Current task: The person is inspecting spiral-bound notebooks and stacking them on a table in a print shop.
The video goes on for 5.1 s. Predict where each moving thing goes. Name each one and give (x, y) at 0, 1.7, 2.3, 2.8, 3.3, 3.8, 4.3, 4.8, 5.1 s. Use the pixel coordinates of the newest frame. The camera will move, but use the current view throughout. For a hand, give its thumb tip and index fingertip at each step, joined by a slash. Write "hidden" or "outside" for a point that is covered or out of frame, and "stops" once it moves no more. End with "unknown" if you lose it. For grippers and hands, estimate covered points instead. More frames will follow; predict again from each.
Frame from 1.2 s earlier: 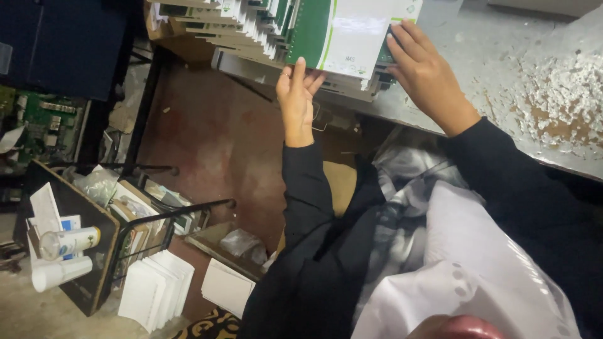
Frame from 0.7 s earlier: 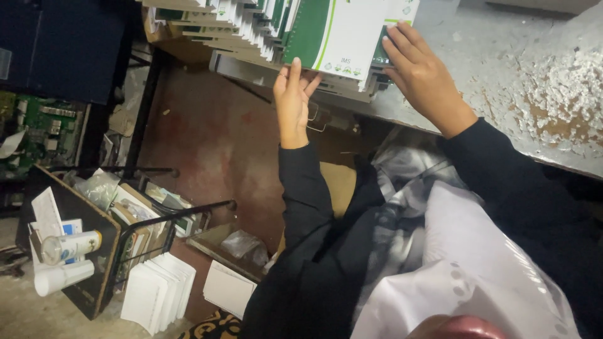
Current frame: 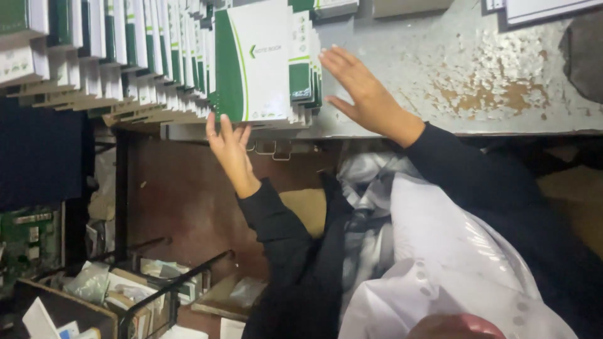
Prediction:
green and white front cover: (334, 5) (334, 5) (334, 5) (334, 5) outside outside (394, 108) (379, 91) (382, 88)
white punched back cover: hidden outside outside outside outside outside outside (515, 72) (511, 83)
left hand: (222, 118)/(212, 112) (412, 91)/(416, 88) (404, 92)/(409, 85) (395, 84)/(397, 73) (365, 2)/outside (332, 33)/(325, 20) (347, 141)/(353, 137) (372, 135)/(337, 120) (409, 130)/(399, 106)
right hand: (325, 98)/(320, 59) outside outside outside outside outside outside (582, 73)/(563, 87) (584, 95)/(555, 90)

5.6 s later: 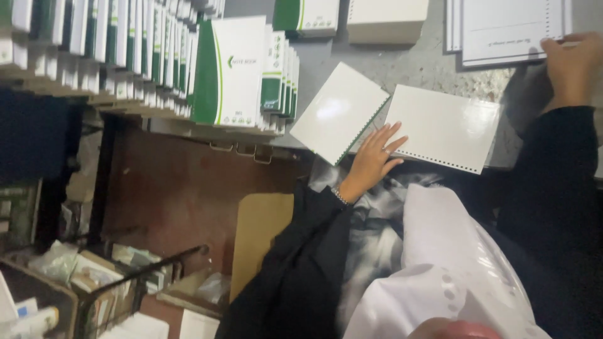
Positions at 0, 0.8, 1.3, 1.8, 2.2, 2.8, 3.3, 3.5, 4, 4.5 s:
white punched back cover: (441, 128) (432, 160) (432, 160) (432, 160) (432, 160) (432, 160) (432, 160) (432, 160) hidden hidden
block of punched printed pages: (509, 24) (505, 22) (396, 127) (402, 170) (457, 135) (453, 142) (459, 128) (444, 131) stops
left hand: (404, 160)/(408, 137) (392, 134)/(416, 128) (370, 143)/(364, 132) (358, 173)/(362, 161) (380, 140)/(395, 123) (395, 137)/(392, 116) (391, 128)/(388, 117) (395, 130)/(390, 118) (388, 129)/(388, 118) (384, 129)/(387, 120)
right hand: (546, 38)/(566, 36) (516, 57)/(517, 52) (436, 160)/(427, 152) (453, 172)/(449, 164) (495, 152)/(499, 156) (491, 165)/(493, 140) (493, 154)/(494, 150) (484, 155)/(488, 162) (483, 156)/(489, 151) (484, 159)/(493, 150)

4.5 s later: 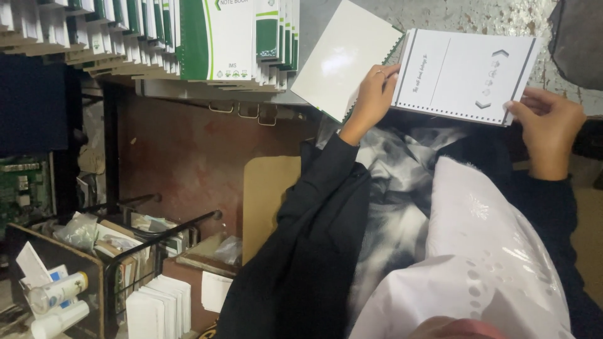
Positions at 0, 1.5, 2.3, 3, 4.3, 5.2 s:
green and white front cover: (345, 58) (345, 58) (366, 54) (472, 60) (468, 69) (452, 102)
block of punched printed pages: (464, 76) (464, 74) (476, 73) hidden hidden hidden
left hand: (395, 75)/(399, 64) (398, 87)/(392, 66) (344, 108)/(332, 89) (402, 78)/(395, 58) (402, 83)/(391, 60) (368, 127)/(361, 107)
right hand: (509, 103)/(521, 92) (517, 95)/(526, 96) (395, 144)/(402, 123) (519, 86)/(542, 63) (508, 93)/(536, 72) (510, 138)/(525, 130)

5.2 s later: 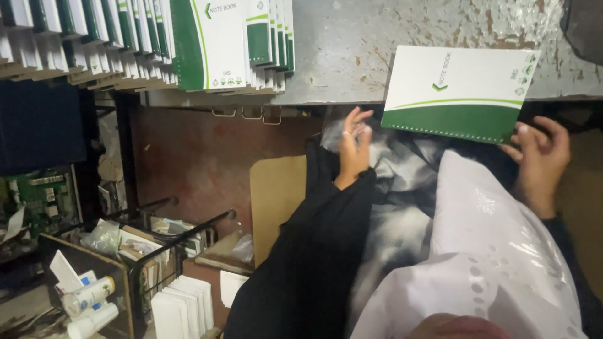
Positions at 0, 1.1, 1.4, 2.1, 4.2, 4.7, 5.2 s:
green and white front cover: (459, 94) (470, 56) (363, 37) (213, 12) (210, 18) stops
left hand: (370, 128)/(363, 107) (379, 80)/(378, 64) (288, 94)/(281, 79) (165, 42)/(161, 32) (145, 190)/(152, 190) (151, 179)/(146, 176) (219, 138)/(225, 144)
right hand: (524, 129)/(540, 119) (512, 75)/(520, 73) (421, 61)/(439, 57) (240, 25)/(247, 15) outside outside outside

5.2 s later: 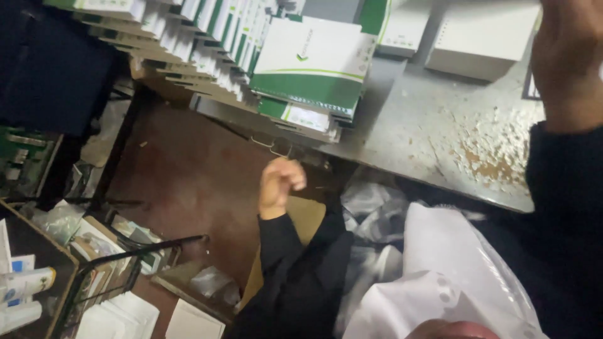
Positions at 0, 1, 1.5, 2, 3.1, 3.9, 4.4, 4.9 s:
green and white front cover: (313, 66) (323, 80) (327, 82) (332, 63) (317, 71) stops
green and white front cover: (395, 59) (419, 136) (411, 138) stops
left hand: (285, 166)/(287, 173) (301, 136)/(306, 132) (334, 130)/(333, 140) (342, 128)/(350, 128) (269, 102)/(249, 86) (268, 102)/(247, 86) (268, 101)/(247, 86) (260, 106)/(238, 89)
right hand: (524, 10)/(491, 3) (456, 177)/(438, 168) (390, 116)/(384, 112) (378, 59)/(379, 51) (336, 115)/(339, 89) (336, 112)/(341, 81) (336, 112)/(341, 80) (385, 82)/(387, 54)

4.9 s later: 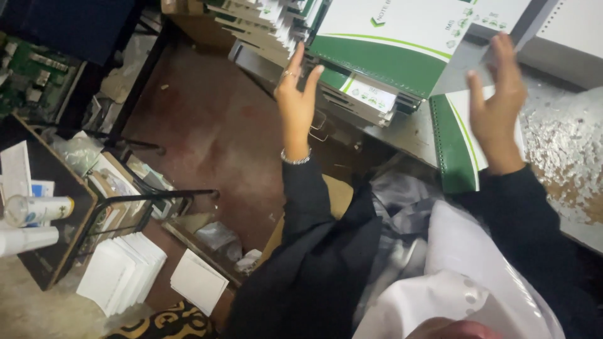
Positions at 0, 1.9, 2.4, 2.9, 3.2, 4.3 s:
green and white front cover: (471, 139) (480, 148) (472, 141) (473, 134) (479, 131) (521, 132)
left hand: (321, 69)/(300, 45) (440, 169)/(441, 149) (430, 170)/(423, 153) (422, 159)/(410, 146) (424, 158)/(409, 143) (602, 179)/outside
right hand: (473, 71)/(492, 36) outside outside (595, 254)/(589, 243) (600, 252)/(586, 240) outside

